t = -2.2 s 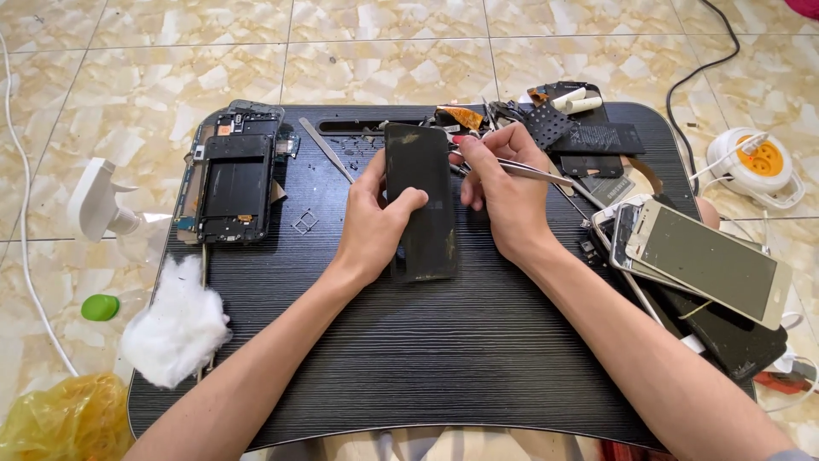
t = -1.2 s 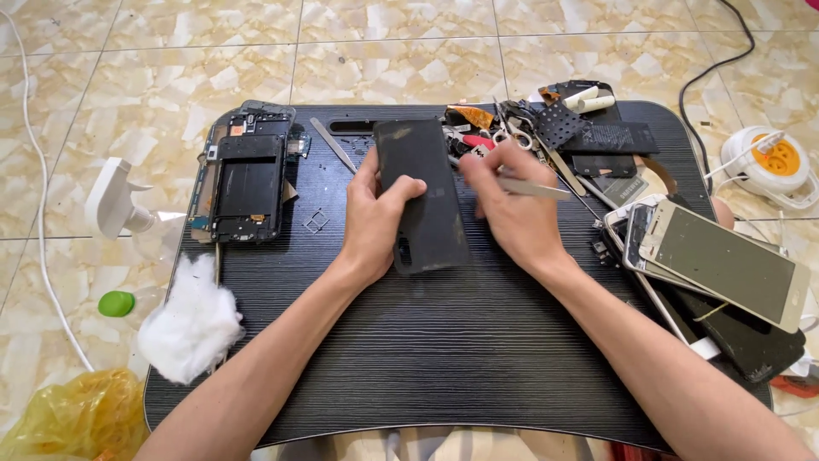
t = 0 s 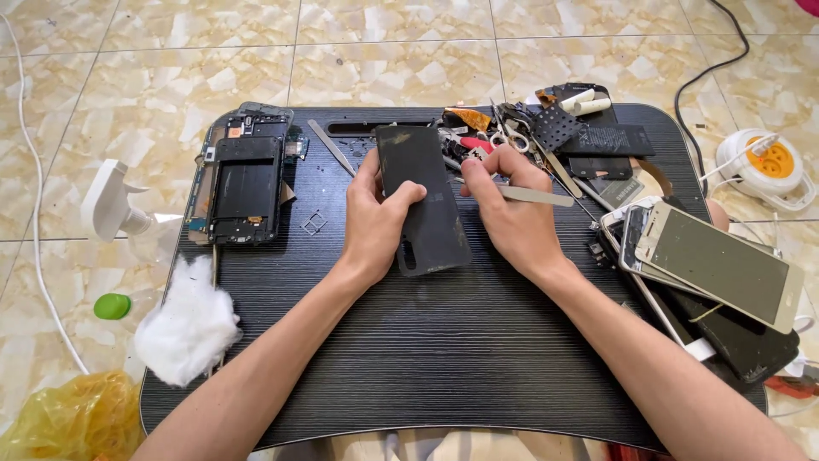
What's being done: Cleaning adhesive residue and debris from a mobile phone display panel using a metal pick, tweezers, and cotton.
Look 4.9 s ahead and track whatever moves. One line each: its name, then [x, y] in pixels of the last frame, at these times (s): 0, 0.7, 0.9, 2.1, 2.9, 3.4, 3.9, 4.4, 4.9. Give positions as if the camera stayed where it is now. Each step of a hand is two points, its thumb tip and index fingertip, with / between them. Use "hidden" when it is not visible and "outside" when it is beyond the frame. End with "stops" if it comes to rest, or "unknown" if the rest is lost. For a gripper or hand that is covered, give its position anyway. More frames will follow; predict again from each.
black phone back cover: [424, 200] [427, 201] [430, 202] [444, 207] [450, 209] stops
metal tweezers: [516, 192] [520, 190] [525, 184] [498, 175] [495, 179] [487, 183] [487, 179] [490, 177] [493, 176]
left hand: [417, 188]/[408, 156] [429, 187]/[419, 165] [433, 188]/[423, 164] [446, 198]/[417, 147] [455, 205]/[422, 146] stops
right hand: [465, 163]/[465, 189] [474, 161]/[476, 183] [479, 153]/[488, 163] [473, 160]/[478, 156] [468, 160]/[475, 161] [455, 165]/[461, 164] stops

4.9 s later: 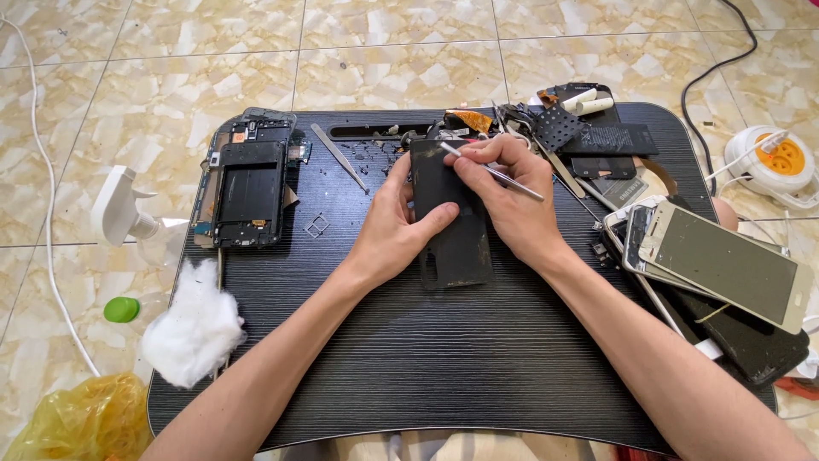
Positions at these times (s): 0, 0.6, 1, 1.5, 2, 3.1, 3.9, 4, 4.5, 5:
metal tweezers: [493, 173] [493, 171] [478, 177] [481, 178] [476, 181] [478, 180] [482, 178] [475, 179] [482, 176] [485, 172]
left hand: [453, 205]/[426, 144] [455, 204]/[426, 143] [453, 202]/[429, 146] [453, 203]/[429, 148] [453, 207]/[430, 149] [455, 208]/[432, 149] [457, 210]/[439, 150] [457, 212]/[439, 152] [460, 214]/[441, 150] [464, 217]/[446, 149]
right hand: [454, 161]/[462, 160] [457, 159]/[465, 157] [449, 164]/[454, 163] [445, 164]/[451, 164] [447, 163]/[452, 170] [444, 163]/[450, 169] [449, 158]/[454, 160] [439, 164]/[445, 163] [447, 165]/[451, 162] [447, 162]/[456, 162]

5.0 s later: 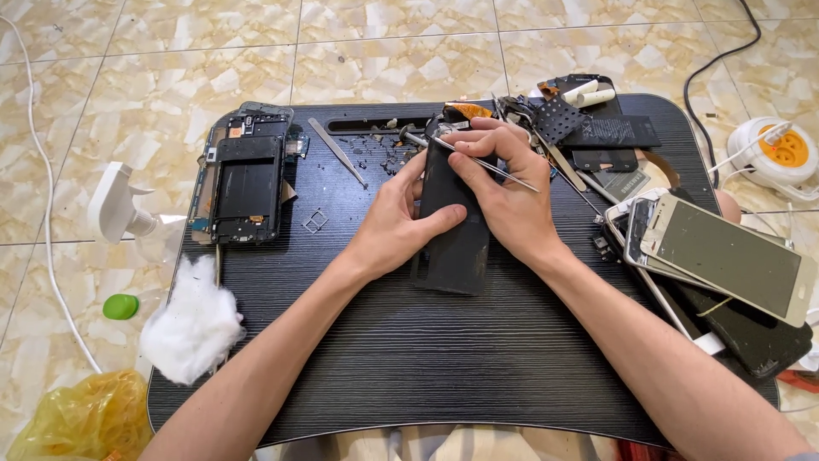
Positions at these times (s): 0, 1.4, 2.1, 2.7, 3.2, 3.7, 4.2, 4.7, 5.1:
black phone back cover: [456, 215] [454, 215] [455, 215] [455, 213] [454, 211] [455, 213] [449, 208] [445, 193] [432, 181]
metal tweezers: [485, 165] [489, 169] [494, 166] [497, 170] [495, 168] [491, 169] [485, 183] [482, 182] [494, 172]
left hand: [464, 211]/[445, 143] [464, 210]/[441, 141] [465, 209]/[442, 140] [464, 210]/[440, 141] [463, 212]/[440, 143] [463, 213]/[442, 144] [457, 200]/[432, 136] [445, 185]/[412, 123] [435, 181]/[392, 119]
right hand: [447, 155]/[456, 155] [448, 159]/[457, 161] [454, 152]/[464, 157] [461, 145]/[467, 150] [456, 147]/[463, 152] [456, 149]/[462, 154] [443, 166]/[451, 173] [442, 165]/[450, 174] [454, 155]/[465, 162]

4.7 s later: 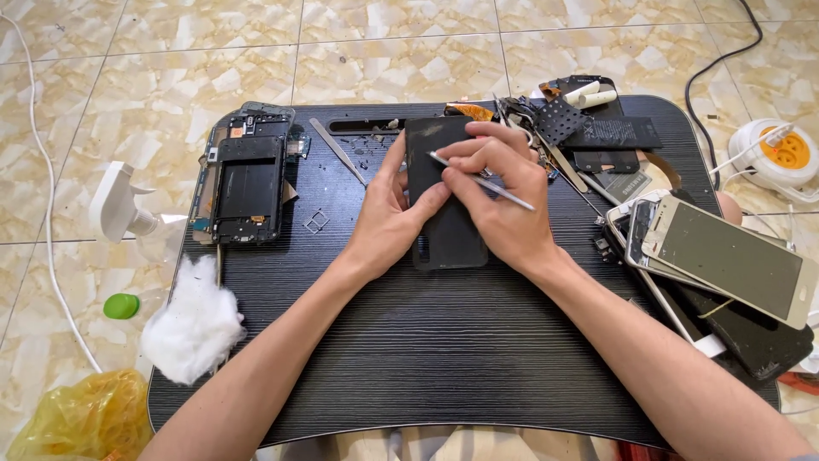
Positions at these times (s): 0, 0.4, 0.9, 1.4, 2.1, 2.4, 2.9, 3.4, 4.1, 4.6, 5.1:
black phone back cover: [445, 193] [432, 181] [427, 185] [451, 220] [451, 214] [431, 186] [406, 161] [382, 151] [372, 142] [378, 145] [369, 147]
metal tweezers: [482, 182] [494, 172] [511, 170] [510, 158] [512, 162] [547, 159] [503, 169] [492, 160] [468, 190] [450, 212] [476, 192]
left hand: [445, 186]/[412, 123] [435, 182]/[392, 119] [392, 146]/[411, 176] [443, 176]/[447, 178] [446, 166]/[446, 184] [418, 149]/[419, 158] [390, 128]/[397, 134] [386, 152]/[376, 115] [364, 132]/[388, 107] [362, 131]/[392, 107] [379, 133]/[353, 134]
right hand: [442, 165]/[450, 174] [454, 155]/[465, 163] [480, 141]/[467, 145] [450, 171]/[476, 144] [455, 155]/[477, 153] [527, 119]/[511, 140] [471, 152]/[477, 153] [462, 162]/[465, 153] [430, 183]/[445, 183] [422, 195]/[436, 206] [445, 169]/[439, 182]

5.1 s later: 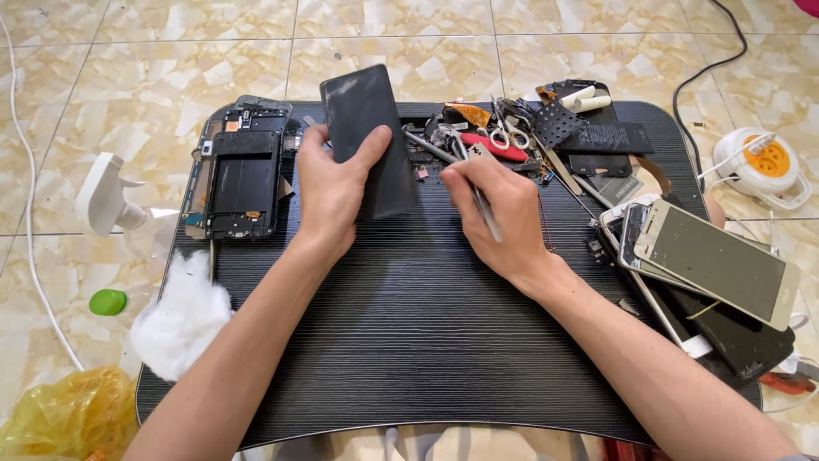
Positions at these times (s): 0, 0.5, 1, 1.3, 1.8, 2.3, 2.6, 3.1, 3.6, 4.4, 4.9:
black phone back cover: [371, 143] [294, 173] [312, 156] [302, 187] stops
metal tweezers: [477, 190] [460, 213] [443, 229] [440, 224] [437, 218] [438, 215] [433, 207] [447, 230] [447, 235] [522, 159] [533, 170]
gold phone display panel with dark back: [715, 264] [715, 264] [715, 264] [715, 264] [724, 271] [726, 219] [712, 191] [619, 105] [512, 87] [447, 170] [435, 190]
left hand: [381, 129]/[354, 130] [254, 147]/[255, 134] [316, 144]/[314, 149] [508, 196]/[494, 198] [654, 283]/[695, 223] [680, 251]/[688, 167] [679, 223]/[665, 143] [568, 94]/[546, 109] [450, 95]/[464, 101] [433, 186]/[430, 169] [438, 178]/[441, 152]
right hand: [447, 166]/[441, 179] [430, 193]/[428, 206] [416, 217]/[421, 224] [423, 226]/[429, 225] [416, 218]/[406, 195] [420, 220]/[409, 198] [420, 220]/[409, 197] [431, 216]/[423, 205] [420, 220]/[419, 213] [475, 159]/[493, 129] [508, 141]/[506, 126]

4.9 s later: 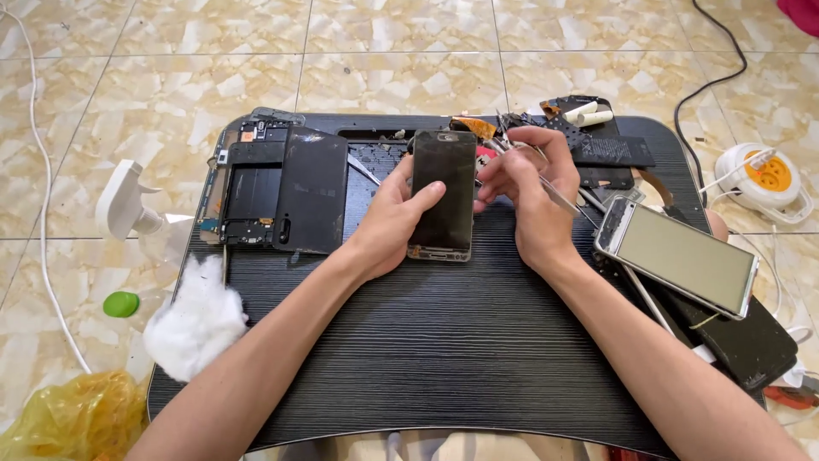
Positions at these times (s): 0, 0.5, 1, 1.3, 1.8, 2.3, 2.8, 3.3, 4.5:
metal tweezers: [537, 178] [518, 176] [516, 177] [516, 176] [531, 170] [530, 170] [534, 165] stops
left hand: [444, 184]/[448, 160] [446, 188]/[441, 146] [449, 186]/[445, 143] [444, 183]/[442, 145] [436, 181]/[435, 149] [435, 180]/[431, 142] [433, 182]/[429, 141] [435, 179]/[433, 140] [430, 174]/[428, 139]
right hand: [513, 150]/[511, 135] [490, 160]/[495, 152] [484, 164]/[491, 151] [481, 164]/[490, 151] [500, 149]/[505, 147] [500, 146]/[503, 149] [510, 138]/[510, 152] [518, 132]/[513, 147] [510, 137]/[512, 153]

